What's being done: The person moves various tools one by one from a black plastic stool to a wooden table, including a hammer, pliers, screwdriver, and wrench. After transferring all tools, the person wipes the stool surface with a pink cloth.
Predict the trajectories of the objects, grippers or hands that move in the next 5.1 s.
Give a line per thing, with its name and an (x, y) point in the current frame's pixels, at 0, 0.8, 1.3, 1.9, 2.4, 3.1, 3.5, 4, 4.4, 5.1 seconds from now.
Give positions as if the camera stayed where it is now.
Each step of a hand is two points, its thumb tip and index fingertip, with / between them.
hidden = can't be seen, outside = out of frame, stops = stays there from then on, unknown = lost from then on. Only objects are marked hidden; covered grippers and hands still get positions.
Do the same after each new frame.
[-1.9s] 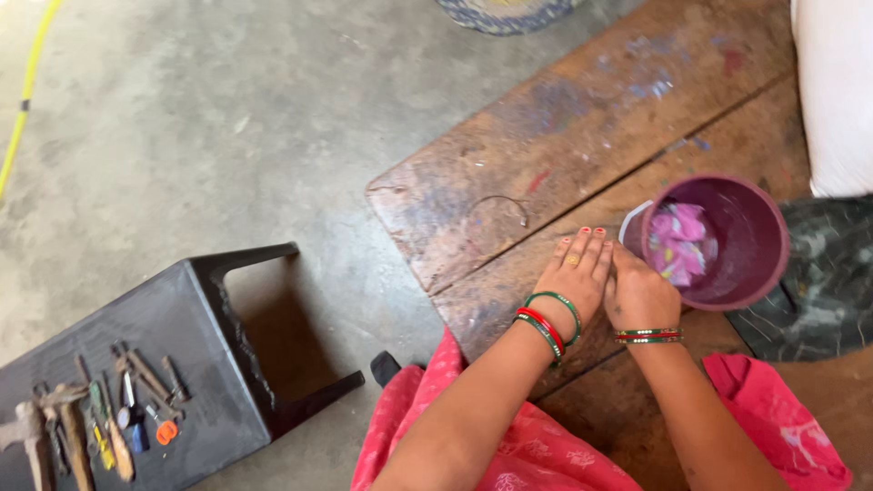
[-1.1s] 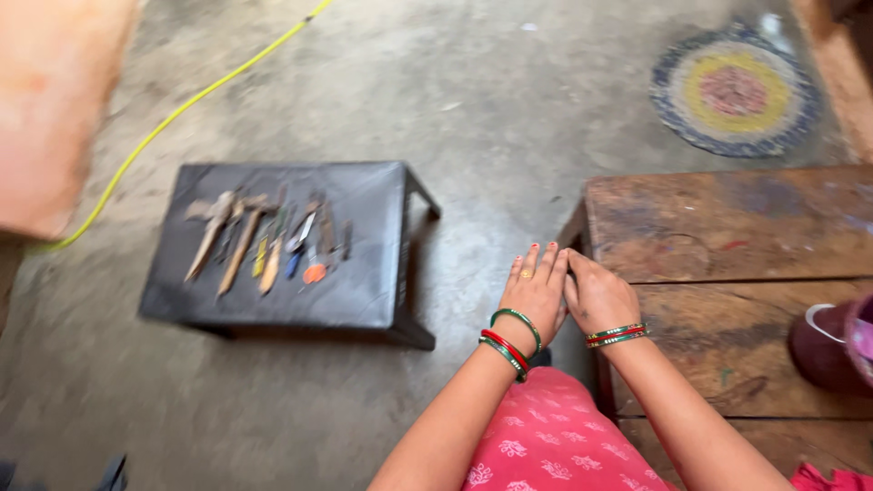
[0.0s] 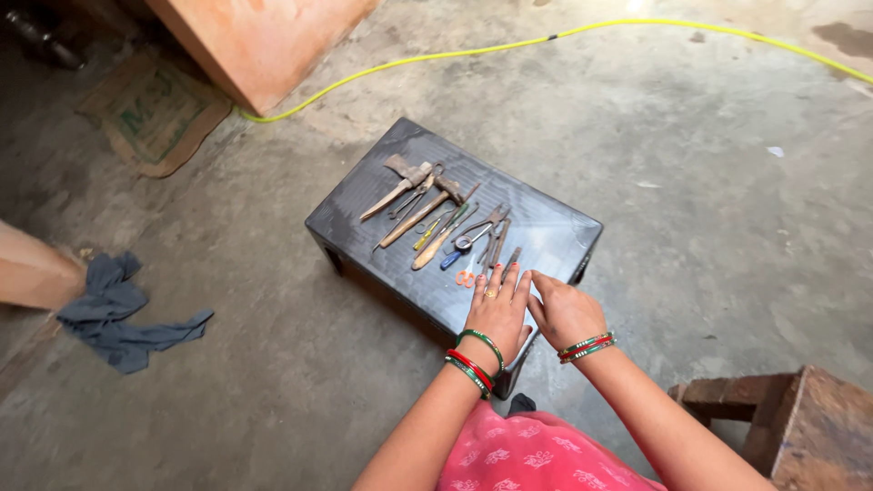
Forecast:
short dark metal chisel: (511, 261) (511, 261) (511, 261) (528, 210) (531, 218) (616, 253) (713, 342) (749, 391) (745, 391) (757, 363)
left hand: (525, 330)/(525, 271) (501, 250)/(509, 219) (508, 250)/(515, 239) (509, 258)/(517, 246) (506, 259)/(515, 251) (577, 286)/(591, 276) (659, 360)/(682, 353) (683, 400)/(707, 399) (684, 402)/(708, 400) (634, 298)/(653, 289)
right hand: (529, 298)/(533, 274) (513, 227)/(520, 216) (521, 245)/(531, 246) (515, 256)/(529, 251) (515, 257)/(525, 256) (587, 287)/(597, 288) (667, 367)/(681, 370) (699, 408)/(708, 410) (701, 409)/(710, 412) (643, 299)/(652, 296)

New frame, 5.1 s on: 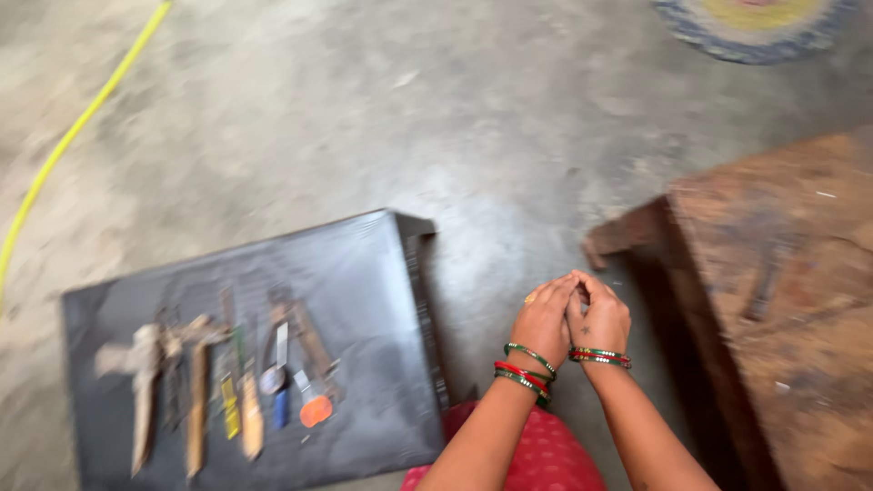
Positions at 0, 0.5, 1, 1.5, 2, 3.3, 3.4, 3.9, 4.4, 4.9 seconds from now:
large open-ended wrench: (357, 317) (357, 317) (357, 317) (357, 317) (337, 307) (629, 299) (655, 291) (670, 262) (685, 266) (700, 276)
left hand: (564, 307)/(574, 279) (371, 356)/(366, 327) (337, 363)/(324, 334) (337, 364)/(331, 334) (344, 357)/(343, 335) (601, 337)/(613, 312) (624, 341)/(635, 316) (634, 319)/(647, 300) (637, 317)/(654, 297) (558, 319)/(579, 292)
right hand: (573, 289)/(576, 273) (376, 332)/(376, 317) (351, 332)/(357, 324) (351, 337)/(365, 331) (350, 334)/(363, 332) (621, 320)/(624, 320) (646, 315)/(648, 314) (661, 282)/(663, 286) (671, 296)/(676, 288) (587, 302)/(582, 296)

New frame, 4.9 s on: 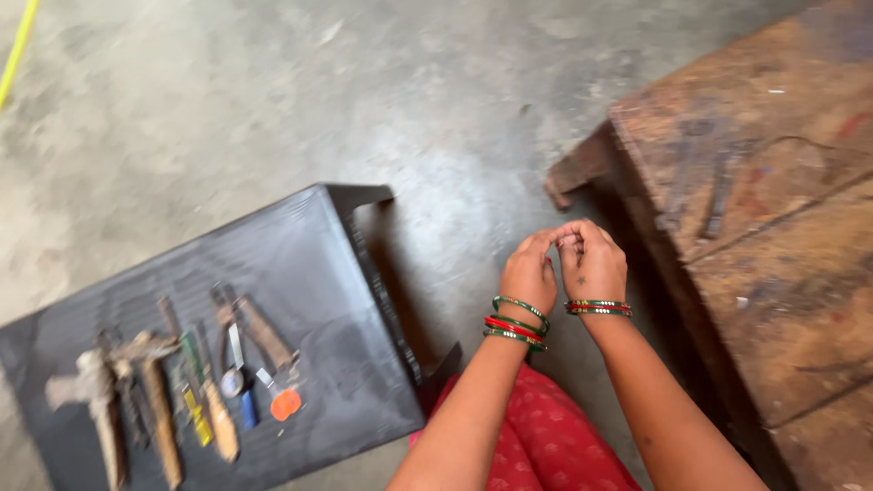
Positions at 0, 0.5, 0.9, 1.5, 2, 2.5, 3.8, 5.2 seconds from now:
long rusty metal chisel: (265, 333) (265, 333) (265, 333) (281, 287) (298, 298) (407, 303) (719, 230) hidden
left hand: (541, 260)/(558, 229) (394, 328)/(388, 300) (336, 338)/(327, 312) (327, 336)/(322, 313) (345, 336)/(333, 310) (425, 330)/(420, 300) (680, 314)/(692, 264) (432, 359)/(423, 319)
right hand: (567, 238)/(562, 232) (401, 313)/(404, 305) (340, 317)/(341, 309) (337, 310)/(343, 294) (348, 323)/(359, 316) (434, 334)/(437, 318) (683, 267)/(696, 262) (432, 331)/(428, 314)

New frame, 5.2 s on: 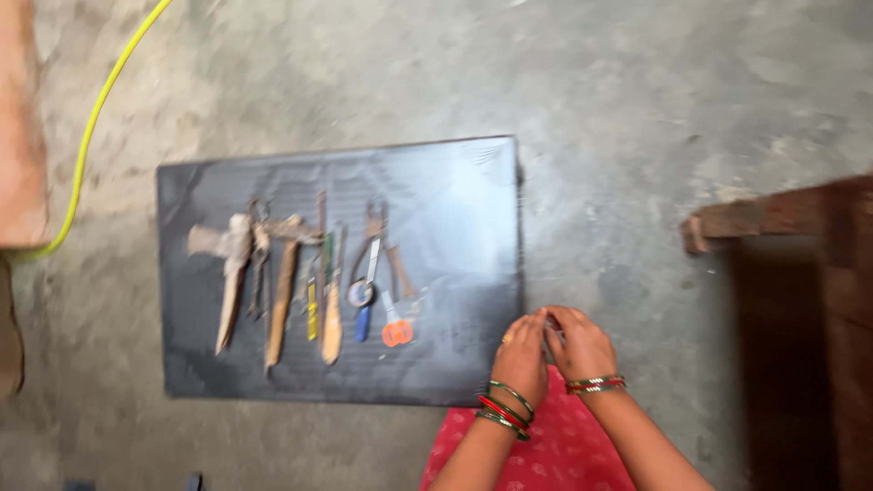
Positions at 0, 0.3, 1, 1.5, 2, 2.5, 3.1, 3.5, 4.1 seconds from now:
small orange-handled scissors: (394, 327) (394, 327) (409, 310) (445, 311) (537, 350) (721, 384) (790, 398) (833, 417) (833, 417)
left hand: (536, 353)/(540, 311) (450, 331)/(444, 298) (426, 333)/(413, 310) (450, 332)/(449, 316) (515, 346)/(523, 324) (696, 383)/(704, 369) (789, 430)/(806, 413) (755, 406)/(779, 381) (526, 330)/(528, 305)
right hand: (548, 326)/(548, 308) (455, 310)/(455, 300) (421, 318)/(427, 308) (452, 319)/(453, 307) (534, 334)/(535, 335) (728, 372)/(724, 366) (791, 411)/(804, 406) (778, 396)/(778, 381) (540, 318)/(539, 307)

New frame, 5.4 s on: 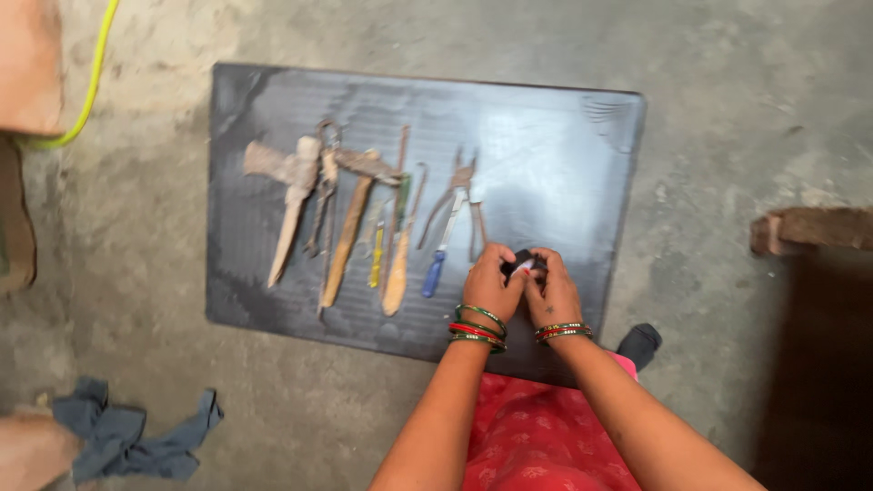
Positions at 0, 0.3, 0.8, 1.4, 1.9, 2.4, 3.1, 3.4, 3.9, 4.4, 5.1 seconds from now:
black tape roll: (522, 265) (646, 295) outside outside outside stops
blue-handled screwdriver: (436, 262) (436, 262) (436, 262) (436, 262) (436, 262) (436, 262) (427, 265) (438, 273) (530, 271) (779, 363) outside
left hand: (522, 272)/(507, 259) (615, 290)/(605, 273) (831, 396)/(843, 353) outside outside (651, 317)/(670, 286) (442, 287)/(429, 266) (444, 287)/(432, 273) (530, 282)/(521, 263) (723, 362)/(750, 335) (871, 455)/outside
right hand: (529, 277)/(537, 254) (630, 295)/(640, 288) (854, 387)/(864, 389) outside outside (679, 313)/(676, 294) (460, 287)/(459, 280) (468, 289)/(467, 282) (542, 298)/(544, 281) (741, 381)/(756, 367) outside

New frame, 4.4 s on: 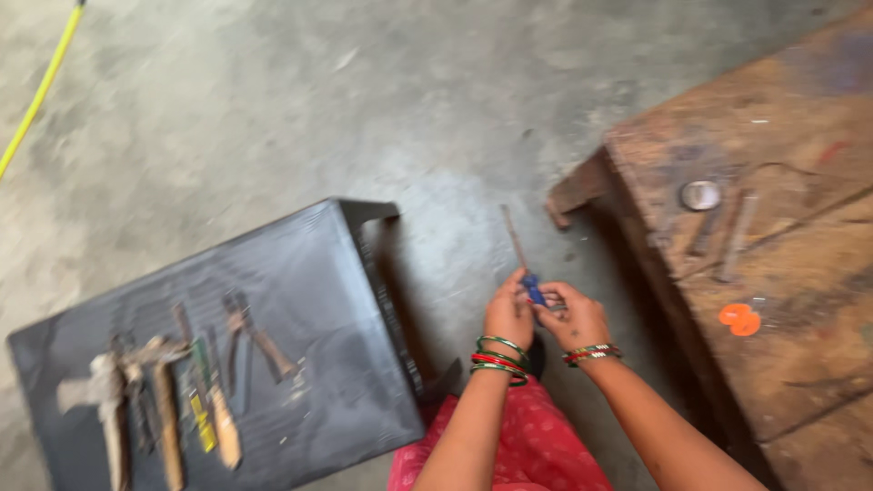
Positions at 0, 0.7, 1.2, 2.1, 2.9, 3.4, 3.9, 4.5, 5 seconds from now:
blue-handled screwdriver: (529, 280) (732, 259) (744, 255) hidden hidden hidden hidden hidden (743, 300)
metal pliers: (239, 321) (239, 321) (239, 321) (239, 321) (239, 321) (235, 293) (210, 302) (278, 318) (475, 292)
left hand: (519, 300)/(521, 269) (671, 303)/(691, 270) (685, 298)/(705, 264) (464, 336)/(455, 310) (305, 350)/(294, 335) (277, 351)/(266, 333) (269, 332)/(258, 322) (340, 316)/(333, 300) (492, 298)/(485, 275)
right hand: (537, 307)/(542, 290) (706, 283)/(720, 278) (713, 278)/(730, 269) (472, 321)/(464, 306) (311, 333)/(323, 323) (307, 330)/(326, 326) (282, 338)/(304, 338) (346, 373)/(357, 364) (504, 346)/(516, 308)

